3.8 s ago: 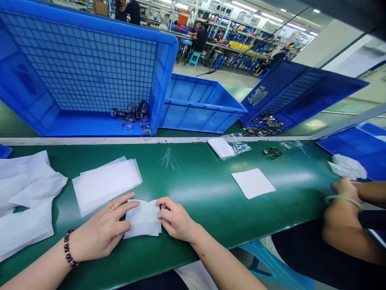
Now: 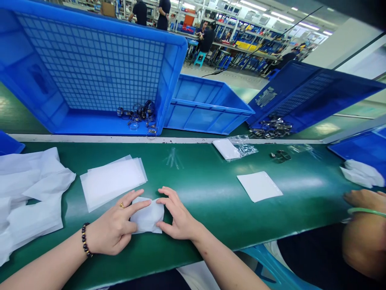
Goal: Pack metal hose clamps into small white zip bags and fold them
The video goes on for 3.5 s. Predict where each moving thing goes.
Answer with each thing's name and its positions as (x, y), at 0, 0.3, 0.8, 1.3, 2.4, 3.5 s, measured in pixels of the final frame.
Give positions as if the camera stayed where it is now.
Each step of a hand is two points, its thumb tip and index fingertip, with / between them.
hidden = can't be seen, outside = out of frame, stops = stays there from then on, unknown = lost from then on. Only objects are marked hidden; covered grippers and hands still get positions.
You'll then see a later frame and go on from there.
small white bag: (148, 216) (147, 215) (147, 216) (146, 218) (134, 224) outside
left hand: (127, 229)/(136, 235) (126, 221)/(129, 228) (133, 209)/(140, 191) (130, 208)/(140, 196) (129, 204)/(126, 210) (139, 222)/(147, 217)
right hand: (159, 224)/(158, 204) (160, 223)/(158, 203) (160, 223)/(157, 201) (159, 226)/(156, 203) (164, 216)/(161, 199) (169, 207)/(167, 200)

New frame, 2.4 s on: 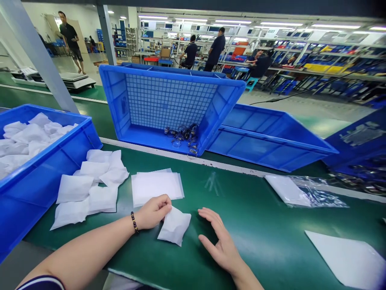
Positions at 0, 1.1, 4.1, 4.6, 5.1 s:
small white bag: (175, 226) (93, 182) stops
metal hose clamps: hidden hidden (176, 205) (182, 205) (189, 206)
left hand: (172, 207)/(168, 211) (187, 222)/(193, 222) (186, 217)/(183, 204) unknown
right hand: (201, 233)/(199, 215) (207, 227)/(205, 218) unknown

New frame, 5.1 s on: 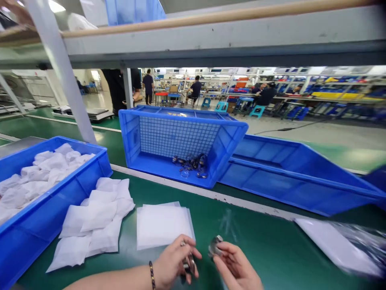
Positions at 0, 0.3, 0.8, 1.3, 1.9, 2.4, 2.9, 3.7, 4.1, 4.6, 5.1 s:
small white bag: (164, 226) (164, 226) (164, 226) (164, 226) (164, 226) (164, 226) (166, 219) (164, 217) (170, 237) (171, 254) (164, 270)
metal hose clamps: (202, 256) (194, 258) (190, 254) (192, 250) (194, 251) (204, 239) (219, 230) (215, 233) (212, 247) (202, 268) (188, 262)
left hand: (190, 243)/(194, 245) (192, 240)/(197, 237) (193, 244)/(197, 237) (186, 237)/(194, 232) (189, 240)/(194, 233) (188, 237)/(191, 227) (177, 219)/(176, 224) (176, 217)/(174, 223) (185, 248)/(184, 255) (192, 263)/(189, 272) (184, 244)/(187, 243)
right hand: (214, 258)/(214, 251) (206, 272)/(199, 261) (199, 270)/(194, 260) (196, 260)/(192, 268) (198, 260)/(196, 267) (209, 250)/(208, 253) (221, 240)/(219, 242) (221, 249)/(217, 252) (221, 265)/(220, 270) (211, 280)/(210, 288) (204, 287)/(192, 272)

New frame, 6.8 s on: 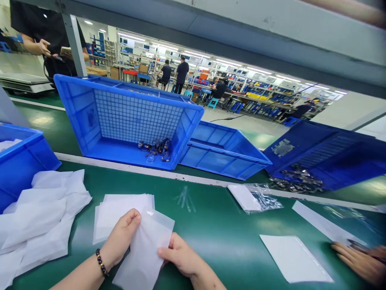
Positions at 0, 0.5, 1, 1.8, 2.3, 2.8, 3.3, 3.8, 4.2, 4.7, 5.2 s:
small white bag: (145, 252) (149, 246) (146, 258) (141, 262) (141, 262) (144, 256) (144, 252) stops
thin clear peel-off strip: hidden hidden hidden hidden hidden (174, 211) (182, 190) (181, 188) hidden hidden hidden
left hand: (142, 214)/(138, 226) (155, 247)/(161, 235) (151, 226)/(153, 223) (145, 222)/(149, 219) (145, 226)/(150, 220) (143, 224)/(147, 215) stops
right hand: (157, 252)/(148, 244) (159, 249)/(152, 242) (160, 231)/(157, 230) (147, 220)/(144, 218) (153, 215)/(151, 220) (185, 198)/(182, 200) (184, 186)/(182, 188) (183, 186)/(182, 184) (183, 186)/(180, 187) (188, 197)/(180, 186) (192, 206)/(189, 187)

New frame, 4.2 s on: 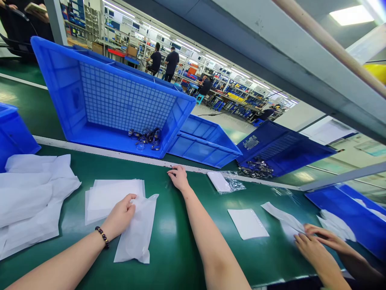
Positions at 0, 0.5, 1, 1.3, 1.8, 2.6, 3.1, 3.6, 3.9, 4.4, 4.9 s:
small white bag: (136, 230) (136, 230) (136, 229) (136, 229) (137, 227) (138, 227) (140, 239) stops
left hand: (135, 205)/(138, 199) (135, 205)/(139, 198) (135, 205)/(138, 197) (135, 205)/(138, 196) (136, 202)/(133, 207) (140, 203)/(136, 205) (123, 237)/(127, 241) (115, 241)/(121, 247) (115, 240)/(120, 246) (116, 244)/(123, 246) outside/(136, 255)
right hand: (170, 173)/(167, 174) (175, 182)/(168, 174) (178, 190)/(176, 174) (181, 193)/(183, 179) (165, 205)/(164, 203) (150, 211)/(155, 211) (157, 237)/(156, 238) (159, 241)/(151, 245) (158, 241)/(151, 244) (157, 241)/(151, 244) (159, 246)/(151, 244)

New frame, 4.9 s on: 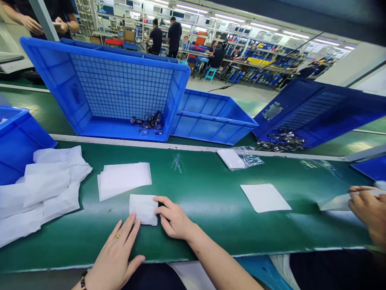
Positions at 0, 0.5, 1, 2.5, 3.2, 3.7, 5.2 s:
left hand: (141, 253)/(142, 222) (145, 243)/(149, 219) (147, 243)/(152, 220) (143, 246)/(138, 215) (126, 228)/(127, 216) (135, 207)/(133, 194) (59, 155)/(57, 146)
right hand: (163, 216)/(155, 215) (158, 215)/(155, 215) (158, 216)/(155, 215) (159, 214)/(156, 215) (164, 207)/(159, 207) (159, 202)/(160, 190) (152, 197)/(152, 203)

